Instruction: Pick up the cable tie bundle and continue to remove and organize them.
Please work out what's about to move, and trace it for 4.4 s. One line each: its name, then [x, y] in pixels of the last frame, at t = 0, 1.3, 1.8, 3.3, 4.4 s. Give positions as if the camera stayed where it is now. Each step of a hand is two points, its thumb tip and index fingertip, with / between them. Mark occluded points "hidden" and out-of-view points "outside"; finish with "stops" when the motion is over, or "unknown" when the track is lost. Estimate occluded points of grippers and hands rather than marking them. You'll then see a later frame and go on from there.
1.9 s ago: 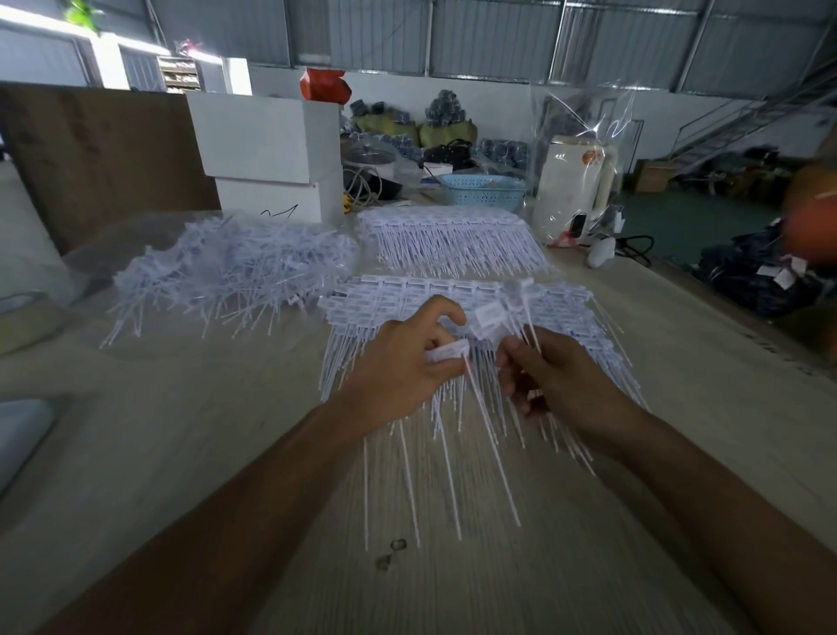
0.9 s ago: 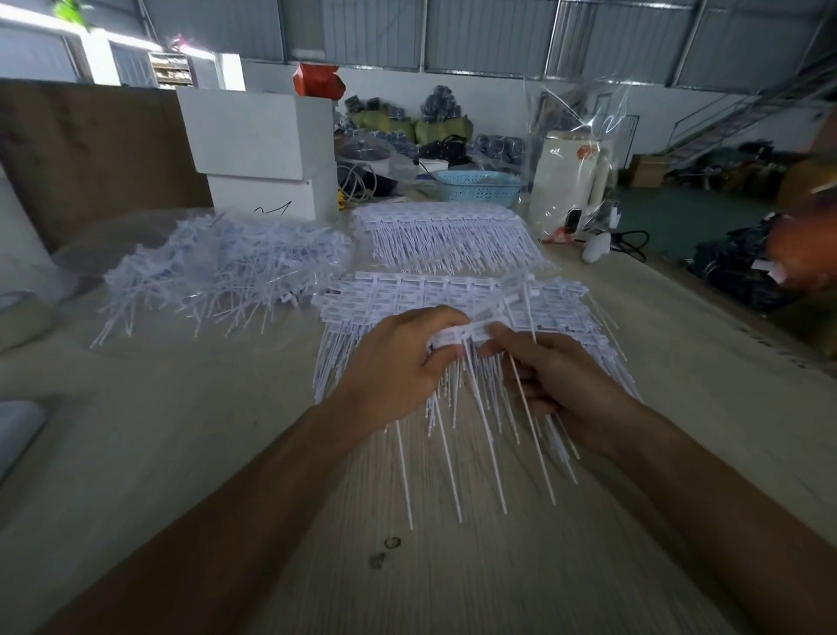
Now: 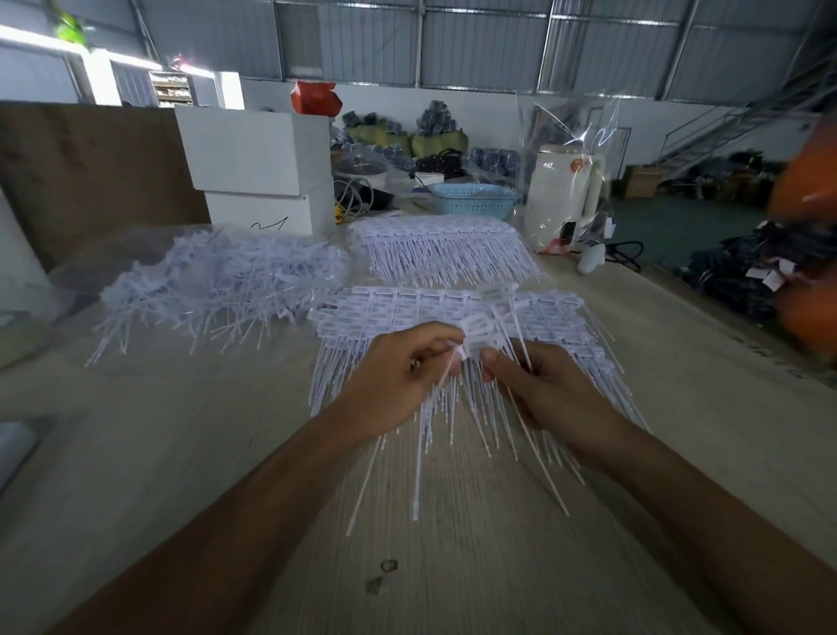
strip of white cable ties: [451, 351] [451, 368] [459, 358] [452, 366] [451, 366]
bunch of separated white cable ties: [504, 327] [503, 334] [521, 326] [503, 338] [498, 337]
left hand: [450, 352]/[462, 342] [475, 382]/[467, 356] [458, 368]/[465, 336] [430, 368]/[462, 355] [475, 375]/[476, 351]
right hand: [485, 347]/[491, 381] [482, 351]/[494, 382] [495, 336]/[511, 366] [486, 353]/[508, 388] [476, 358]/[515, 386]

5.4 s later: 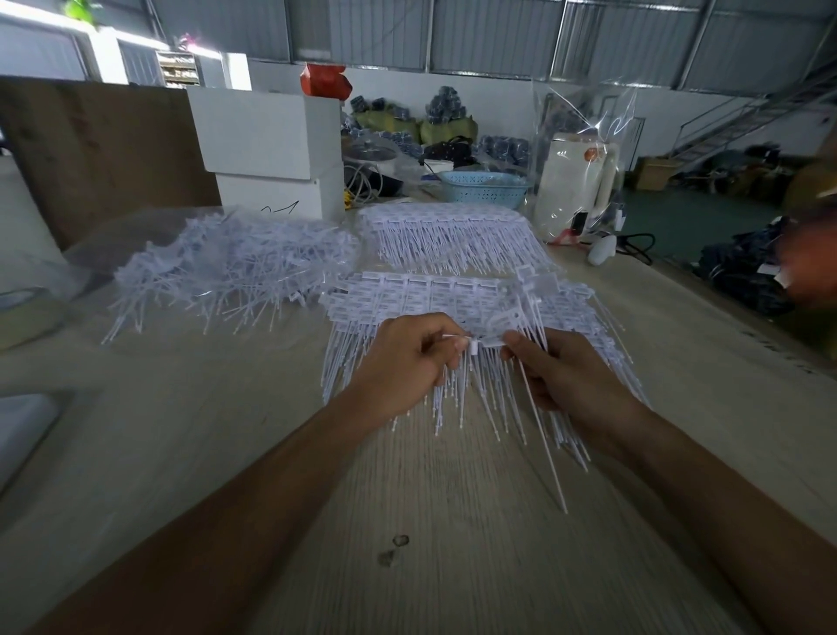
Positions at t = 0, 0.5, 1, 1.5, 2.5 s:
strip of white cable ties: [475, 344] [480, 344] [481, 326] [468, 334] hidden
bunch of separated white cable ties: [530, 314] [527, 315] [537, 311] [522, 320] [480, 338]
left hand: [456, 338]/[463, 350] [468, 333]/[476, 349] [459, 330]/[470, 313] [478, 338]/[476, 317] [510, 308]/[505, 270]
right hand: [508, 332]/[503, 360] [503, 326]/[510, 360] [512, 317]/[504, 352] [495, 329]/[492, 357] [445, 374]/[434, 376]

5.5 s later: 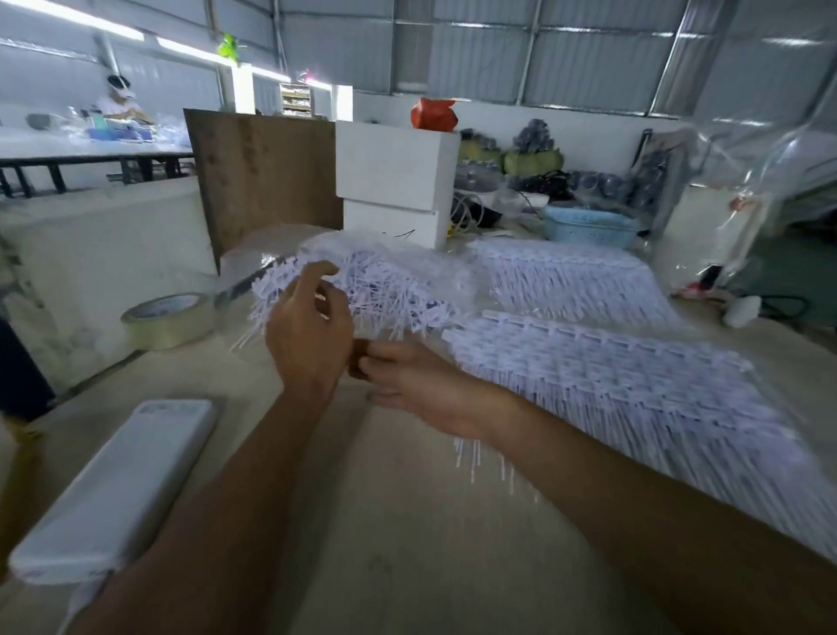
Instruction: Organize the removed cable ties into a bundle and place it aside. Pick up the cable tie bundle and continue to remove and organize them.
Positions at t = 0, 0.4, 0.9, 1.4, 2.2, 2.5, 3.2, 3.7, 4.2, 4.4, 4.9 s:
long strip of white cable ties: hidden [618, 338] [618, 338] [608, 334] [633, 287] [651, 288] [594, 387] [603, 414] [532, 422] [531, 425] [519, 446]
left hand: [327, 286]/[338, 271] [527, 348]/[532, 342] [481, 338]/[473, 342] [537, 325]/[557, 300] [592, 257]/[597, 242] [592, 277]/[595, 263] [478, 362]/[492, 340] [670, 406]/[650, 367] [668, 438]/[671, 415] [663, 433]/[667, 422] [675, 449]/[676, 429]
right hand: [364, 368]/[352, 354] [680, 387]/[661, 389] [758, 404]/[744, 395] [673, 346]/[648, 335] [679, 337]/[671, 314] [722, 321]/[740, 307] [749, 442]/[727, 418] [716, 445]/[694, 425] [704, 442]/[710, 462] [708, 435]/[702, 449] [719, 428]/[703, 409]

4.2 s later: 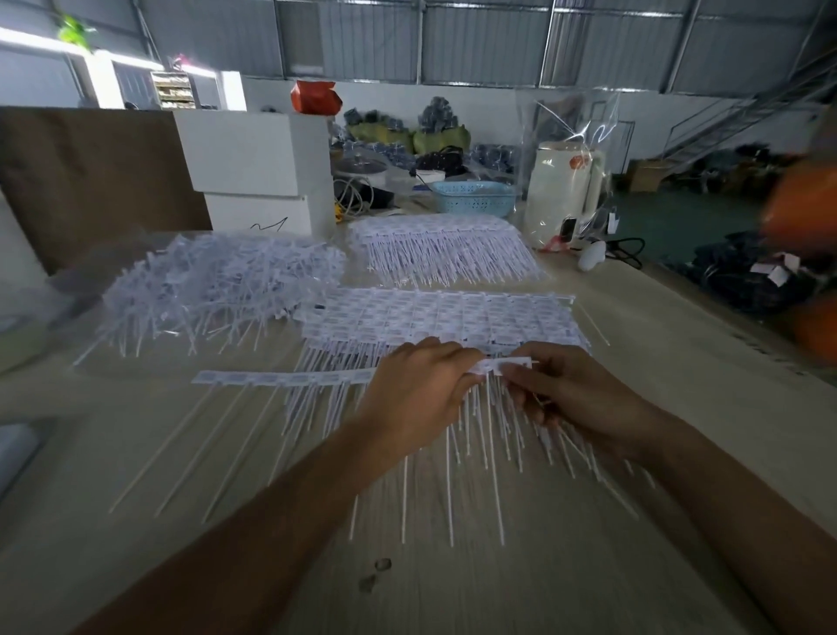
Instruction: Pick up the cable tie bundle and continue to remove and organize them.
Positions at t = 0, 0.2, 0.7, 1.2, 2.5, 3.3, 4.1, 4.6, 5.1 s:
long strip of white cable ties: [362, 378] [360, 381] [351, 403] [346, 399] [338, 385] [336, 402] [353, 388] [347, 385] [352, 397]
left hand: [478, 369]/[484, 350] [473, 366]/[481, 357] [483, 378]/[486, 361] [495, 381]/[486, 346] [462, 358]/[462, 334] [467, 364]/[469, 364] [482, 377]/[476, 362] [461, 358]/[468, 346] [465, 353]/[472, 362]
right hand: [502, 367]/[506, 382] [502, 360]/[500, 373] [513, 353]/[499, 339] [500, 351]/[480, 366] [493, 340]/[478, 341] [502, 342]/[485, 337] [479, 357]/[483, 384] [495, 344]/[487, 359] [499, 344]/[491, 359]

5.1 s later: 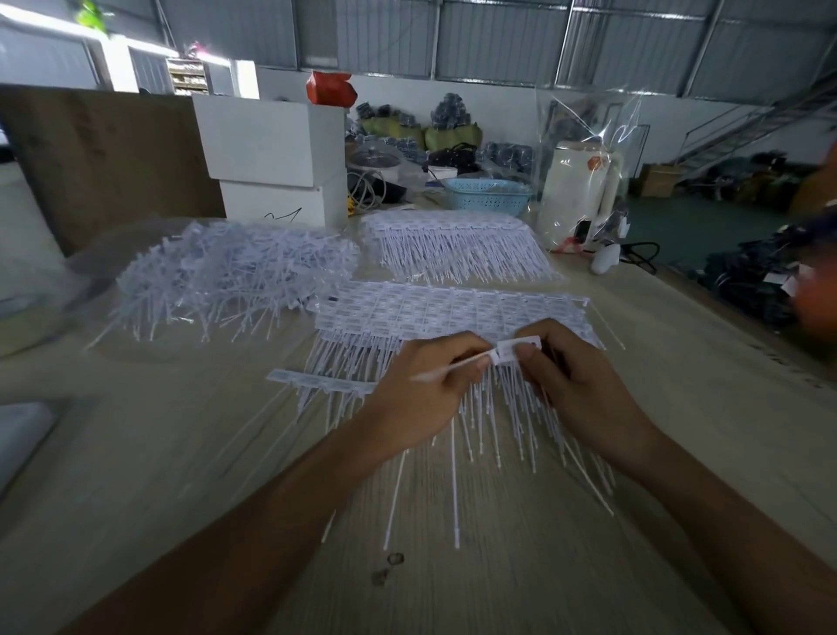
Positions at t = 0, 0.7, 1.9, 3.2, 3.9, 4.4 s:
long strip of white cable ties: [369, 390] [371, 391] [364, 389] [361, 372] [355, 391] [358, 374]
bunch of separated white cable ties: hidden [557, 340] [524, 370] [526, 359] [523, 357] [514, 364]
left hand: [484, 351]/[490, 360] [503, 376]/[508, 359] [488, 371]/[494, 354] [470, 367]/[478, 347] [480, 377]/[487, 372] [459, 387]/[483, 379]
right hand: [520, 343]/[512, 357] [560, 331]/[540, 321] [495, 380]/[513, 414] [509, 354]/[508, 402] [503, 358]/[523, 402] [500, 375]/[509, 402]

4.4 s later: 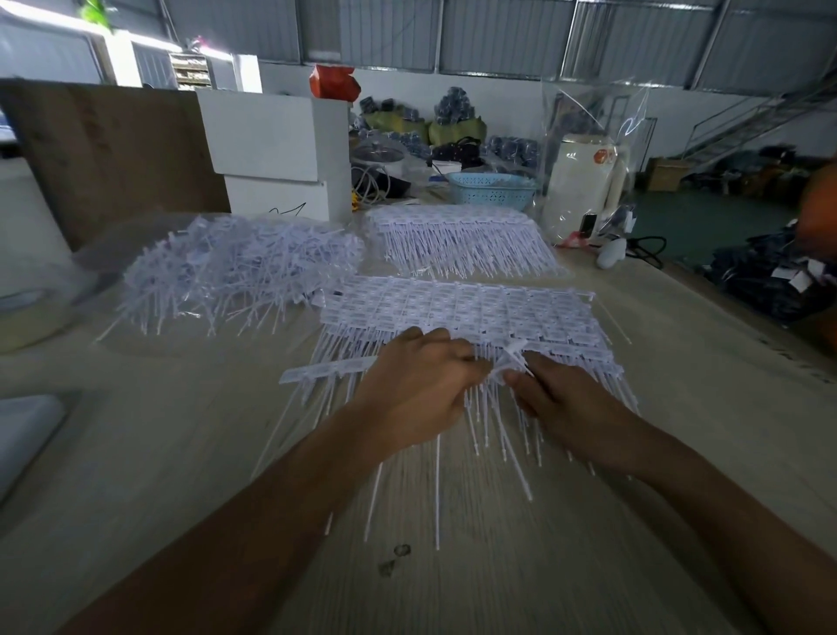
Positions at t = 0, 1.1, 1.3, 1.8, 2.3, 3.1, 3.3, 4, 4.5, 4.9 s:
long strip of white cable ties: [364, 367] [405, 376] [408, 377] [406, 378] [411, 381] [419, 383] [427, 389] [440, 356] [446, 362] [456, 359]
bunch of separated white cable ties: [519, 357] [546, 341] [546, 340] [548, 337] [546, 333] [555, 328] [528, 342] [554, 330] stops
left hand: [464, 381]/[488, 372] [483, 359]/[499, 342] [482, 368]/[498, 336] [480, 350]/[494, 343] [474, 348]/[487, 354] [494, 371]/[507, 338] [518, 388]/[508, 353] [479, 361]/[483, 341] [486, 350]/[490, 348] [491, 359]/[495, 349]
right hand: [505, 369]/[514, 395] [511, 347]/[515, 379] [514, 344]/[519, 376] [519, 345]/[532, 382] [516, 345]/[546, 376] [523, 339]/[519, 376] [498, 354]/[519, 393] [513, 343]/[535, 380] stops

